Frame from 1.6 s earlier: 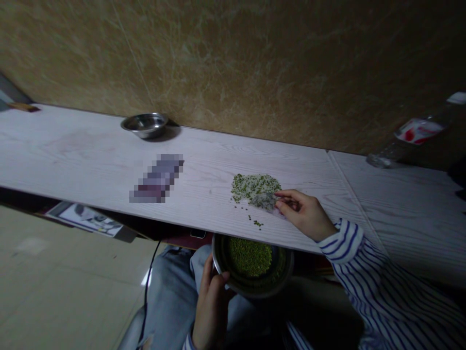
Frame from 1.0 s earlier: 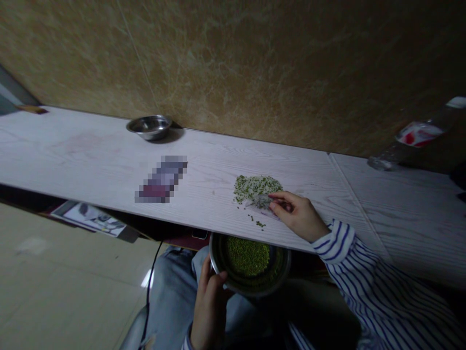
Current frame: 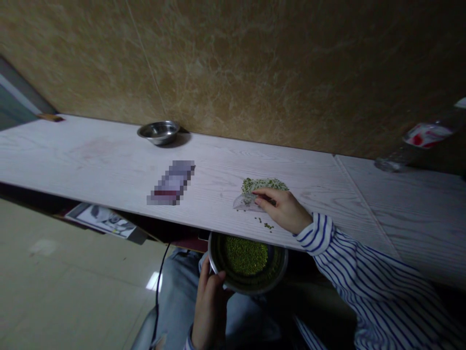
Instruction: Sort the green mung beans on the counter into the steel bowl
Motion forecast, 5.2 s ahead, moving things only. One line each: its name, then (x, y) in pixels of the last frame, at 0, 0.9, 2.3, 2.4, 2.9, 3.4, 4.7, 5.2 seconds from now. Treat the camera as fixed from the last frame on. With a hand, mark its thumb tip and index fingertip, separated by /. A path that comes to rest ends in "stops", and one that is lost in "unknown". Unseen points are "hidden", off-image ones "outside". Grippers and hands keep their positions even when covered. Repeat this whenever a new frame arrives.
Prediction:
steel bowl of mung beans: (248, 262) (250, 263) (248, 262) (247, 262) (229, 267) hidden (254, 266) (255, 270)
clear plastic protractor: (246, 202) (269, 205) (249, 214) (248, 214) (259, 216) (285, 213) (275, 173) (260, 165)
left hand: (223, 269)/(217, 246) (225, 271)/(217, 248) (222, 270)/(216, 246) (221, 270)/(215, 246) (207, 282)/(203, 258) unknown
right hand: (257, 200)/(250, 193) (280, 206)/(274, 199) (260, 214)/(255, 205) (259, 215)/(254, 206) (271, 215)/(265, 207) (295, 215)/(290, 204) (285, 174)/(281, 169) (268, 162)/(265, 159)

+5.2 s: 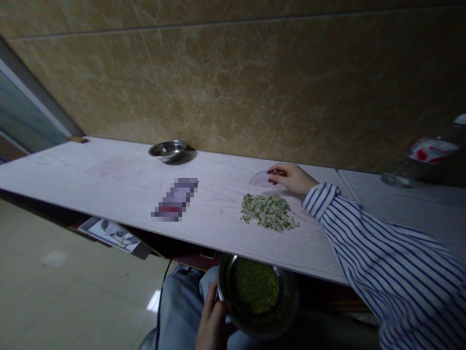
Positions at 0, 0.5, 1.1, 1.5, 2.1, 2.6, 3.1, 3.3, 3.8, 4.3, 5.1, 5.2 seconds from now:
clear plastic protractor: (261, 180) (239, 190) (242, 207) (249, 214) (258, 217) (272, 211) (279, 210) (275, 211) (268, 221) (268, 229) (278, 232) (277, 231)
pile of mung beans and rice: (268, 212) (268, 212) (268, 215) (270, 219) (270, 221) (267, 218) stops
right hand: (269, 177)/(266, 175) (243, 185)/(241, 184) (247, 200)/(242, 199) (254, 206)/(249, 206) (262, 210)/(257, 210) (282, 207)/(274, 203) (289, 214)/(284, 205) (285, 215)/(280, 206) (283, 223)/(276, 215) (282, 228)/(273, 220) (289, 232)/(281, 224) (289, 231)/(281, 223)

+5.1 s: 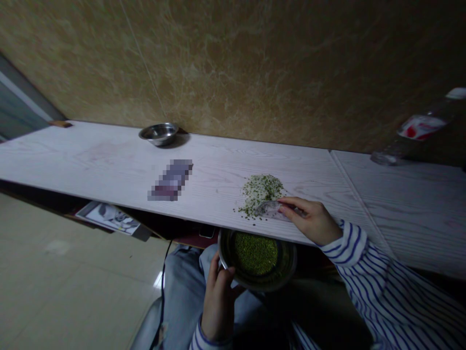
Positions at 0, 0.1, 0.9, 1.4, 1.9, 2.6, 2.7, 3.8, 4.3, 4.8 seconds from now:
clear plastic protractor: (271, 209) (270, 208) (271, 210) (268, 210) (265, 211) (259, 216) (259, 216) (272, 213) (264, 206) (264, 209)
right hand: (282, 208)/(274, 202) (281, 207)/(274, 201) (282, 210)/(276, 203) (279, 211)/(273, 203) (275, 211)/(268, 204) (271, 214)/(264, 207) (270, 215)/(263, 208) (280, 215)/(276, 207) (274, 209)/(270, 200) (275, 212)/(270, 204)

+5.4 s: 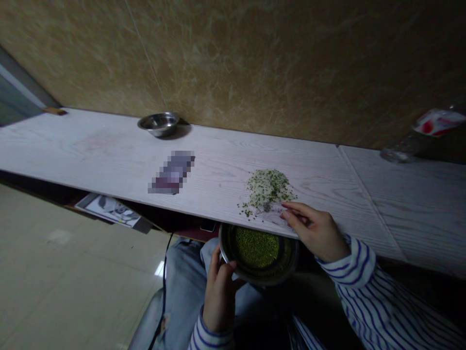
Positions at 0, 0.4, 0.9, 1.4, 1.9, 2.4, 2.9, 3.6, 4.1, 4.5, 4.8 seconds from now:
steel bowl of mung beans: (258, 252) (258, 252) (258, 252) (257, 252) (256, 252) (256, 252) (255, 251) (248, 250) stops
clear plastic protractor: (273, 212) (273, 211) (267, 213) (272, 209) (264, 208) (268, 211) (266, 207) (254, 207) (250, 217) (264, 211) (264, 207)
left hand: (232, 258)/(227, 238) (232, 258)/(227, 239) (231, 258)/(225, 239) (232, 258)/(226, 238) (231, 258)/(225, 239) (231, 259)/(225, 240) (230, 258)/(224, 240) (224, 259)/(217, 239) stops
right hand: (284, 214)/(279, 205) (283, 213)/(278, 204) (279, 215)/(274, 205) (283, 210)/(279, 202) (276, 210)/(271, 201) (279, 212)/(274, 203) (276, 209)/(271, 200) (265, 208)/(259, 200) (264, 216)/(256, 207) (274, 213)/(271, 204) (273, 210)/(270, 201)

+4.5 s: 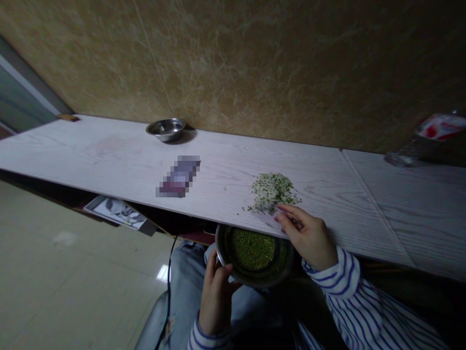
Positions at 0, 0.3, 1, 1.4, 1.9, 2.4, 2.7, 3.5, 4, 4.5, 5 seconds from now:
clear plastic protractor: (268, 214) (268, 210) (267, 208) (264, 208) (270, 208) (266, 208) (265, 209) (262, 205) (254, 203) (258, 202) (249, 203)
right hand: (279, 216)/(275, 207) (277, 214)/(274, 205) (278, 213)/(274, 204) (276, 212)/(272, 204) (280, 211)/(278, 202) (277, 210)/(273, 201) (276, 211)/(272, 202) (273, 207)/(269, 198) (265, 205)/(261, 196) (269, 205)/(266, 196) (261, 204)/(256, 196)

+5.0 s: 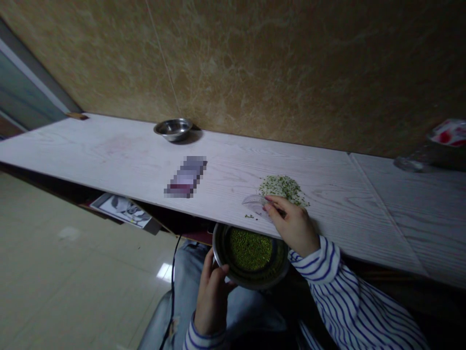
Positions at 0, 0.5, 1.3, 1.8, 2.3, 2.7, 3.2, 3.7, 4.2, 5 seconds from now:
steel bowl of mung beans: (251, 255) (257, 257) (260, 258) (261, 259) (262, 259) (260, 258) (261, 259) (261, 259) (260, 260) (256, 258)
clear plastic protractor: (256, 205) (268, 205) (290, 218) (290, 220) (291, 222) (282, 224) (283, 230) (285, 225) (285, 220) (266, 215)
left hand: (227, 262)/(220, 241) (231, 263)/(225, 243) (234, 262)/(227, 244) (235, 263)/(229, 244) (236, 264)/(230, 244) (235, 264)/(229, 244) (235, 264)/(229, 242) (235, 264)/(230, 245) (234, 264)/(228, 244) (231, 263)/(224, 242)
right hand: (268, 207)/(262, 199) (280, 205)/(275, 197) (301, 220)/(297, 210) (302, 223)/(297, 213) (303, 226)/(299, 216) (298, 227)/(293, 218) (298, 234)/(293, 224) (298, 229)/(294, 219) (297, 223)/(293, 213) (280, 217)/(275, 208)

